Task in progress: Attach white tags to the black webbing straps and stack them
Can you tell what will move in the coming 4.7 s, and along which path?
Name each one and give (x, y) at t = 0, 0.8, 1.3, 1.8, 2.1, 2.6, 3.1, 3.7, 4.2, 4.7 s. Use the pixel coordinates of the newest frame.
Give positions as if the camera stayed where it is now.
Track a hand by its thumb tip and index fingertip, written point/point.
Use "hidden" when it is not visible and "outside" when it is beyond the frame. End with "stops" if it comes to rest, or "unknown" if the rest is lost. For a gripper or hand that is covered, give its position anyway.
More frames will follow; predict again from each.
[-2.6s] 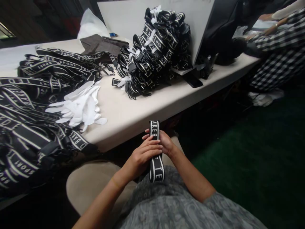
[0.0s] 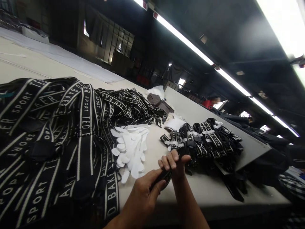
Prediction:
black lettered webbing strap: (167, 174) (162, 174) (166, 182) (164, 177) (167, 180) stops
left hand: (165, 182)/(170, 174) (155, 181)/(164, 176) (160, 189)/(168, 183) (159, 186)/(167, 177) (161, 189)/(168, 183) (160, 188)/(167, 182) (159, 188)/(167, 181) (160, 190)/(168, 183) (159, 190)/(168, 182) (159, 189)/(167, 181)
right hand: (190, 157)/(173, 160) (140, 129)/(139, 130) (140, 130)/(142, 128) (128, 135)/(122, 134) (125, 136)/(122, 135) (127, 134)/(125, 136) (131, 130)/(129, 131) (125, 136)/(125, 136) (124, 136)/(130, 135) (125, 128)/(132, 129)

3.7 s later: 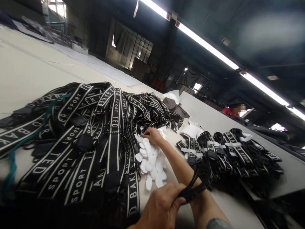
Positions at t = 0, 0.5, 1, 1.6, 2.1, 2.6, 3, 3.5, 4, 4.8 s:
black lettered webbing strap: (191, 191) (190, 190) (190, 189) (185, 182) (208, 212) outside outside outside outside outside
white tag: hidden hidden (149, 130) (170, 125) (207, 183) outside (219, 228) outside outside outside
left hand: (183, 200)/(191, 194) (182, 199)/(192, 193) (182, 198)/(191, 191) (179, 189)/(186, 183) (205, 215)/(205, 206) outside outside/(213, 224) outside outside outside
right hand: (143, 137)/(143, 137) (143, 137)/(148, 136) (145, 129)/(150, 131) (172, 117)/(170, 117) (209, 187)/(206, 182) (233, 227)/outside outside outside outside outside

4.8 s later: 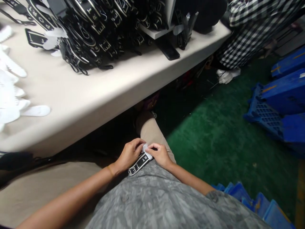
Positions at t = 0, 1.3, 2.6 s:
right hand: (146, 150)/(146, 151) (144, 147)/(145, 150) (146, 155)/(143, 157)

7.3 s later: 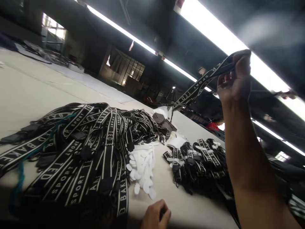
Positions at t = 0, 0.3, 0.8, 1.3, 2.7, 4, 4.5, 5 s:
black lettered webbing strap: (210, 78) (259, 139) outside outside outside outside outside outside
left hand: (173, 212)/(168, 220) outside outside (188, 220)/(186, 222) outside (185, 211)/(184, 209) unknown
right hand: (239, 60)/(241, 61) outside outside outside outside outside outside outside

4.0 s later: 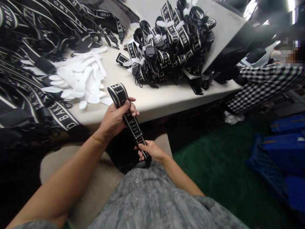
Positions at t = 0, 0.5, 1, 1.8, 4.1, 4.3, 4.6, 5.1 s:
black lettered webbing strap: (131, 122) (168, 131) (165, 118) (152, 129) (157, 127) (157, 126) (141, 115) (107, 90)
right hand: (138, 146)/(135, 149) (178, 148)/(162, 138) (169, 111)/(161, 108) (159, 111)/(158, 111) (162, 114)/(160, 113) (156, 114)/(158, 112) (144, 96)/(146, 97) (84, 35)/(83, 40)

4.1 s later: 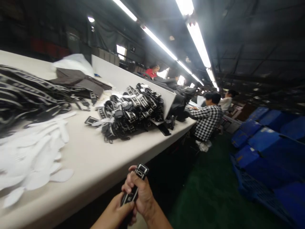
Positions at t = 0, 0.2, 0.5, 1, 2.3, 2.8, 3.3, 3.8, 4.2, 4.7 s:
black lettered webbing strap: (132, 191) (132, 189) (110, 183) (71, 166) (86, 167) (117, 173) (110, 177) (107, 174) (113, 180) (128, 199)
white tag: hidden hidden hidden hidden (112, 143) (132, 157) (117, 176) (110, 174) (121, 184) (125, 201)
right hand: (135, 173)/(134, 170) (130, 174)/(132, 169) (116, 157)/(118, 156) (58, 120)/(56, 121) (111, 154)/(116, 153) (130, 157)/(133, 160) (114, 176)/(117, 178) (115, 177)/(118, 174) (113, 188)/(115, 182) (129, 202)/(123, 206)

